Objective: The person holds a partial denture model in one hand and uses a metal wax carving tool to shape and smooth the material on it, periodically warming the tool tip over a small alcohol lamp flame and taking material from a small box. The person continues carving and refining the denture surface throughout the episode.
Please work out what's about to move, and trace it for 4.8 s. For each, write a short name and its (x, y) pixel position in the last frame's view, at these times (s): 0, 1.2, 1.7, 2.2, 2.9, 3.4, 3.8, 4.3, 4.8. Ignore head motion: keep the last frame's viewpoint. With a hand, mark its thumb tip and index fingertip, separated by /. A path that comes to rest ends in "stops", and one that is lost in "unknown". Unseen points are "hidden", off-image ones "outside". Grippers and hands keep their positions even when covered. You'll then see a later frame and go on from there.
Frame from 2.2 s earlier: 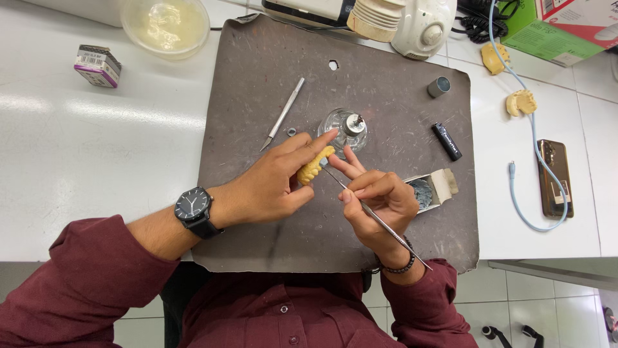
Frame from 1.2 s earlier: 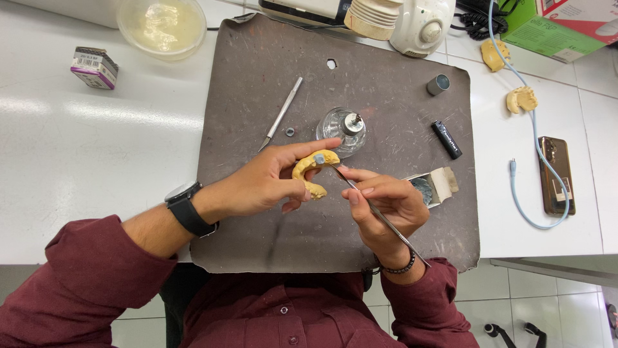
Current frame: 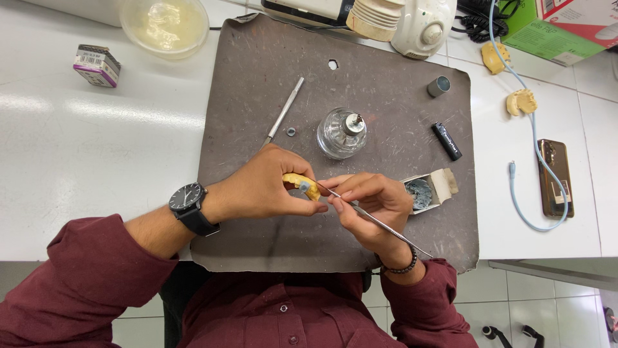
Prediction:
yellow dental model with blue wax tooth: (301, 185) (299, 163) (299, 163) (299, 164) (302, 186) (303, 197) stops
double-ended metal wax carving tool: (375, 220) (379, 184) (376, 179) (374, 177) (378, 210) (377, 214) stops
left hand: (319, 211)/(309, 197) (317, 178)/(310, 168) (318, 180)/(308, 173) (319, 182)/(309, 174) (320, 204)/(298, 186) (312, 210)/(297, 194) stops
right hand: (337, 199)/(345, 195) (367, 156)/(370, 149) (365, 155)/(371, 146) (362, 154)/(369, 144) (347, 200)/(359, 201) (343, 205)/(358, 207) (341, 205)/(354, 206) stops

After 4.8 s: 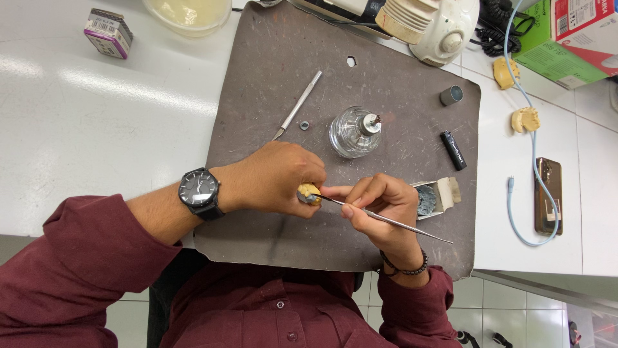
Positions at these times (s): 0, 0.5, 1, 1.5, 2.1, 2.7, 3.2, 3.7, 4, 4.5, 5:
yellow dental model with blue wax tooth: (308, 194) (307, 193) (308, 194) (307, 194) (308, 194) (315, 166) stops
double-ended metal wax carving tool: (381, 218) (380, 220) (382, 220) (382, 220) (385, 219) (397, 204) (382, 212) (372, 216) stops
left hand: (313, 206)/(302, 193) (313, 207)/(299, 190) (313, 207)/(301, 192) (313, 208)/(303, 192) (316, 210)/(303, 192) (338, 192)/(322, 186) (336, 177)/(325, 166) (326, 175)/(321, 161) (326, 175)/(323, 161) (323, 174)/(321, 157) (323, 171)/(320, 155)
right hand: (347, 205)/(359, 206) (344, 210)/(357, 210) (346, 205)/(360, 207) (345, 207)/(358, 207) (349, 204)/(362, 205) (378, 185)/(383, 183) (353, 185)/(365, 185) (341, 191)/(352, 189) (341, 192)/(352, 191) (345, 191)/(355, 194) (349, 194)/(360, 197)

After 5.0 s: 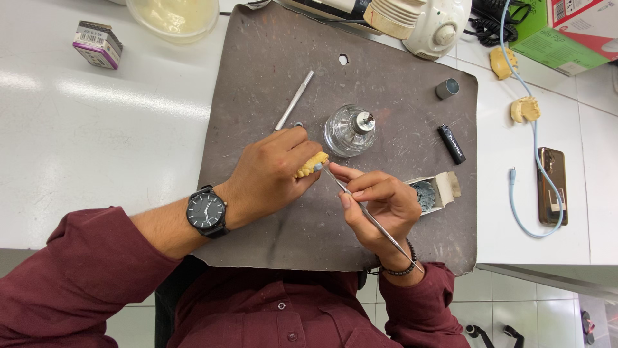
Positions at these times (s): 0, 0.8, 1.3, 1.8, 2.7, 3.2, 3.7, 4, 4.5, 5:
double-ended metal wax carving tool: (371, 218) (377, 222) (375, 221) (392, 202) (389, 175) (394, 187) (375, 220) stops
right hand: (346, 193)/(357, 196) (347, 195)/(361, 200) (345, 195)/(358, 200) (371, 165)/(385, 169) (377, 149)/(384, 142) (376, 156)/(384, 145) (347, 195)/(361, 197) (346, 194)/(360, 199) stops

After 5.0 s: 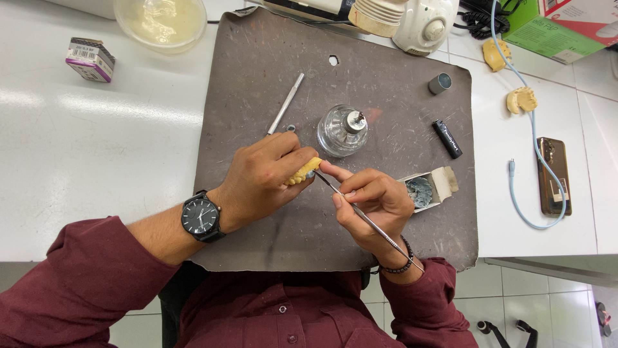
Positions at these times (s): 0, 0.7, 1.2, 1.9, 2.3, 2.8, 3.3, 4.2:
yellow dental model with blue wax tooth: (304, 171) (303, 171) (303, 170) (303, 170) (303, 171) (296, 162) (294, 154) (298, 150)
double-ended metal wax carving tool: (368, 219) (367, 220) (364, 221) (364, 220) (372, 215) (378, 183) (375, 179) (373, 181)
left hand: (314, 179)/(315, 158) (312, 180)/(314, 158) (314, 177)/(314, 157) (313, 178)/(313, 158) (313, 178)/(313, 160) (324, 182)/(315, 171) (323, 171)/(317, 165) (319, 172)/(325, 143)
right hand: (338, 194)/(352, 197) (336, 193)/(347, 197) (333, 195)/(344, 200) (334, 195)/(345, 199) (345, 191)/(358, 192) (363, 157)/(374, 151) (363, 153)/(370, 149) (361, 152)/(368, 148)

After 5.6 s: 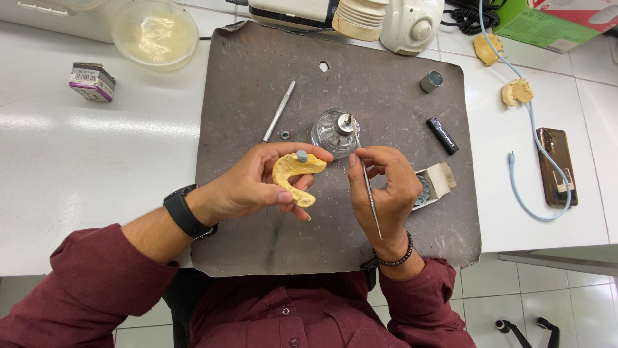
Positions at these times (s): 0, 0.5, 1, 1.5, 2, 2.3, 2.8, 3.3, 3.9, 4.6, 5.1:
yellow dental model with blue wax tooth: (291, 173) (294, 167) (298, 169) (288, 163) (282, 160) (279, 156) (277, 155) (276, 155) (277, 155) (281, 159) (284, 161)
double-ended metal wax carving tool: (367, 180) (361, 194) (368, 198) (366, 198) (365, 198) (365, 198) (363, 198) (364, 198) (363, 198) (363, 199) (366, 183)
left hand: (295, 196)/(331, 158) (321, 188)/(295, 138) (314, 197)/(326, 151) (314, 179)/(286, 134) (309, 171)/(277, 135) (299, 163)/(272, 129) (299, 163)/(270, 127) (294, 160)/(266, 127) (297, 160)/(269, 127) (300, 165)/(274, 129) (304, 169)/(280, 133)
right hand: (352, 155)/(360, 151) (343, 185)/(351, 174) (355, 180)/(364, 175) (352, 179)/(360, 176) (350, 178)/(360, 175) (350, 178)/(359, 176) (348, 178)/(357, 175) (348, 178)/(356, 175) (347, 178)/(357, 175) (346, 180)/(357, 175) (354, 159)/(362, 159)

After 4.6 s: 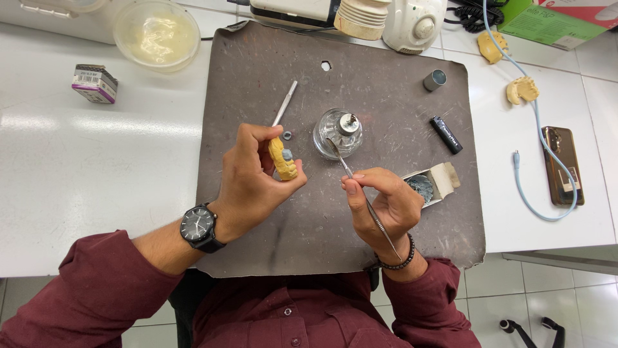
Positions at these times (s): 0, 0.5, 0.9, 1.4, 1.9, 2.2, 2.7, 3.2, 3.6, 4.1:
yellow dental model with blue wax tooth: (283, 159) (286, 161) (291, 160) (302, 177) (304, 179) (304, 179) (301, 177) (293, 171) (294, 168) (300, 168)
double-ended metal wax carving tool: (366, 199) (369, 184) (368, 182) (368, 182) (368, 183) (367, 183) (366, 184) (365, 185) (370, 202) (368, 210)
left hand: (303, 165)/(277, 129) (306, 169)/(282, 133) (305, 175)/(294, 128) (304, 178)/(332, 167) (304, 179)/(332, 170) (299, 180)/(332, 171) (293, 181)/(325, 162) (290, 168)/(314, 165) (302, 181)/(316, 163) (315, 188)/(322, 162)
right hand: (348, 180)/(360, 175) (356, 159)/(365, 159) (353, 156)/(361, 157) (353, 155)/(362, 156) (353, 157)/(361, 158) (352, 157)/(361, 158) (352, 159)/(361, 159) (351, 159)/(360, 159) (345, 180)/(348, 170) (342, 192)/(351, 191)

